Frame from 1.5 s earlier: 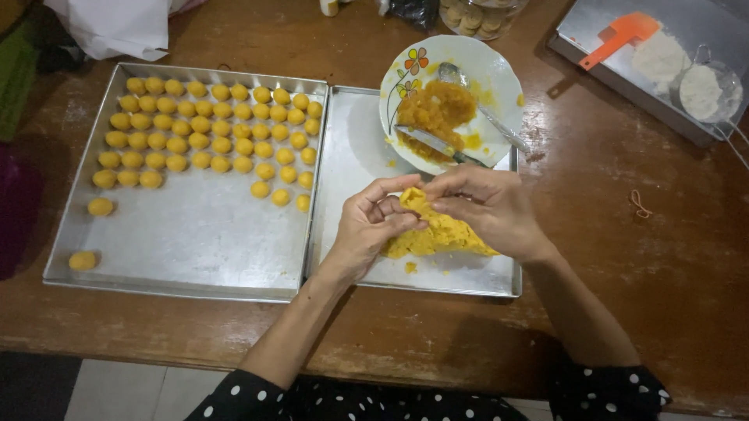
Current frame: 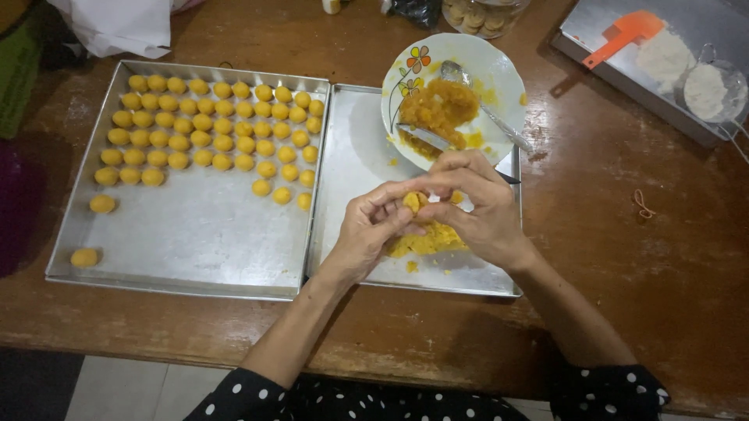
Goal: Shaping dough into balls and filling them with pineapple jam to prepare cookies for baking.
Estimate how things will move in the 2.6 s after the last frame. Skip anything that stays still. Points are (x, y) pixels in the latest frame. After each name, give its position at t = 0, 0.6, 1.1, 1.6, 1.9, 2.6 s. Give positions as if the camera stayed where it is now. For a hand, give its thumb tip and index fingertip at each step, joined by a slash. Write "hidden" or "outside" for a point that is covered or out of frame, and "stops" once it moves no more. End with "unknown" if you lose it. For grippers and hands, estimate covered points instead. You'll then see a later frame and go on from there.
right hand: (415, 210)/(415, 179) (417, 220)/(413, 183) (416, 224)/(411, 185) (411, 240)/(405, 191) (413, 220)/(411, 188) (424, 232)/(424, 220)

